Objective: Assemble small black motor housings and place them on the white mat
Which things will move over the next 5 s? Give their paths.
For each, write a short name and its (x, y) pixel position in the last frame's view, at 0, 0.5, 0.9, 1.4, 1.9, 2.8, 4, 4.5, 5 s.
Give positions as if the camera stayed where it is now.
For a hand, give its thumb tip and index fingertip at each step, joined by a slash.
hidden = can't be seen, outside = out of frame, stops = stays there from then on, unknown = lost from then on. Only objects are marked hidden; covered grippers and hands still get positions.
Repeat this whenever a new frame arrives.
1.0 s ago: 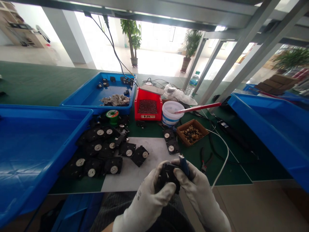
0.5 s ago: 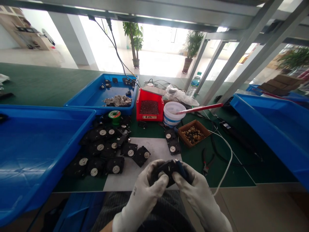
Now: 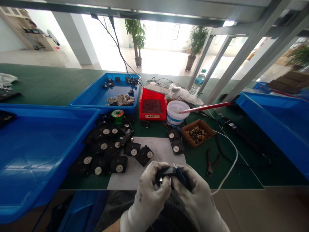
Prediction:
black motor housing: (167, 175) (169, 166) (168, 172) (161, 173) (153, 182) (150, 183) hidden hidden (151, 168)
blue tool with white cable: (180, 175) (185, 162) (182, 168) (173, 164) (171, 185) (165, 184) hidden hidden hidden
left hand: (166, 177)/(170, 170) (170, 170)/(165, 155) (172, 180)/(169, 158) (166, 175)/(163, 160) (158, 185)/(160, 167) (154, 185)/(158, 167) unknown
right hand: (172, 176)/(169, 173) (176, 161)/(174, 163) (170, 171)/(166, 165) (173, 165)/(167, 163) (168, 172)/(170, 185) (162, 171)/(165, 181) unknown

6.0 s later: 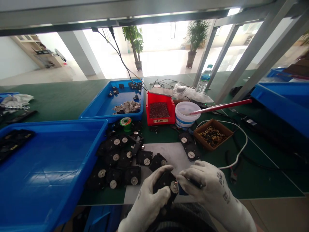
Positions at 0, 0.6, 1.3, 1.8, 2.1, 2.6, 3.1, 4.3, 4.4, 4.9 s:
black motor housing: (167, 187) (165, 187) (169, 218) (171, 226) (173, 230) (171, 224) (171, 223) (152, 188) (152, 187) (160, 187)
small black housing cover: hidden hidden hidden hidden hidden hidden hidden (171, 159) (167, 157) (168, 153)
blue tool with white cable: (183, 188) (188, 174) (182, 177) (182, 177) (182, 177) (182, 177) (182, 177) (182, 177) (182, 177) hidden
left hand: (170, 189)/(172, 169) (169, 184)/(167, 166) (174, 187)/(189, 204) (172, 187)/(192, 225) (175, 191)/(194, 226) (184, 212)/(189, 198) (160, 183)/(190, 198) (155, 210)/(146, 165) (155, 205)/(146, 164) (164, 204)/(150, 168)
right hand: (178, 174)/(184, 184) (183, 172)/(184, 167) (167, 221)/(179, 219) (168, 226)/(180, 226) outside (169, 226)/(186, 224) (175, 230)/(185, 223) (174, 154)/(179, 162) (173, 154)/(180, 162) (170, 176)/(163, 189)

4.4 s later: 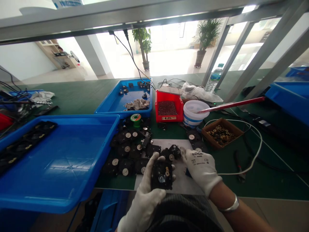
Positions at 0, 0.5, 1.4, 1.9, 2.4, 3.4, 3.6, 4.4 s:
black motor housing: (162, 175) (170, 176) (176, 179) (176, 178) (177, 179) (174, 178) (174, 178) (174, 173)
left hand: (166, 190)/(156, 155) (172, 191)/(160, 159) (170, 190)/(174, 189) (170, 190)/(174, 190) (171, 190)/(176, 173) (169, 189)/(171, 188) (169, 191)/(171, 189) (167, 187)/(167, 172)
right hand: (181, 149)/(187, 158) (180, 164)/(172, 178) (179, 164)/(184, 180) (180, 163)/(182, 179) (179, 164)/(181, 178) (178, 163)/(180, 179) (178, 164)/(182, 179) (180, 162)/(178, 175)

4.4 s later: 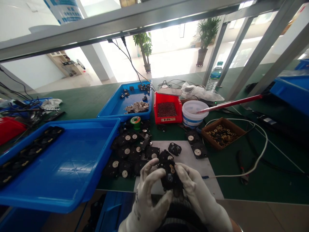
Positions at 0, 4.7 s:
black motor housing: (169, 175) (194, 87)
left hand: (164, 189)/(163, 173) (196, 87)/(192, 87)

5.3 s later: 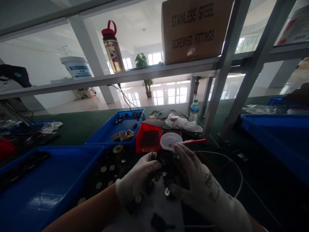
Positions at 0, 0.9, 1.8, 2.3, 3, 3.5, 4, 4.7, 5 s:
black motor housing: (165, 160) (161, 201) (156, 209) (154, 204) (151, 202) (155, 205) (156, 206) (153, 201) (152, 203)
left hand: (165, 166)/(164, 162) (165, 221)/(162, 185) (152, 229)/(150, 192) (158, 219)/(146, 182) (156, 209)/(149, 184) (159, 215)/(152, 185) (158, 219)/(147, 184) (158, 214)/(148, 183) (158, 213)/(149, 184)
right hand: (176, 176)/(176, 145) (205, 177)/(202, 177) (201, 171)/(203, 169) (203, 165)/(204, 167) (160, 190)/(158, 191) (160, 198)/(154, 195) (197, 165)/(199, 163) (172, 190)/(167, 188) (164, 194)/(157, 193)

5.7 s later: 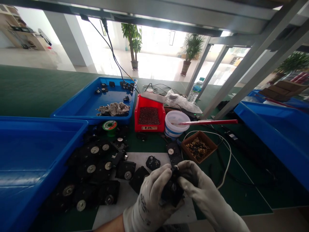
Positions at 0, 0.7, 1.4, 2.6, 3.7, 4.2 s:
black motor housing: (173, 187) (172, 183) (173, 177) (174, 182) (173, 178) (171, 181)
left hand: (178, 198)/(168, 173) (180, 193)/(172, 174) (173, 189)/(170, 187) (168, 191)/(170, 185) (179, 201)/(177, 181) (177, 196)/(172, 179)
right hand: (178, 177)/(175, 169) (181, 174)/(176, 167) (182, 170)/(178, 168) (193, 145)/(193, 143) (181, 188)/(177, 192) unknown

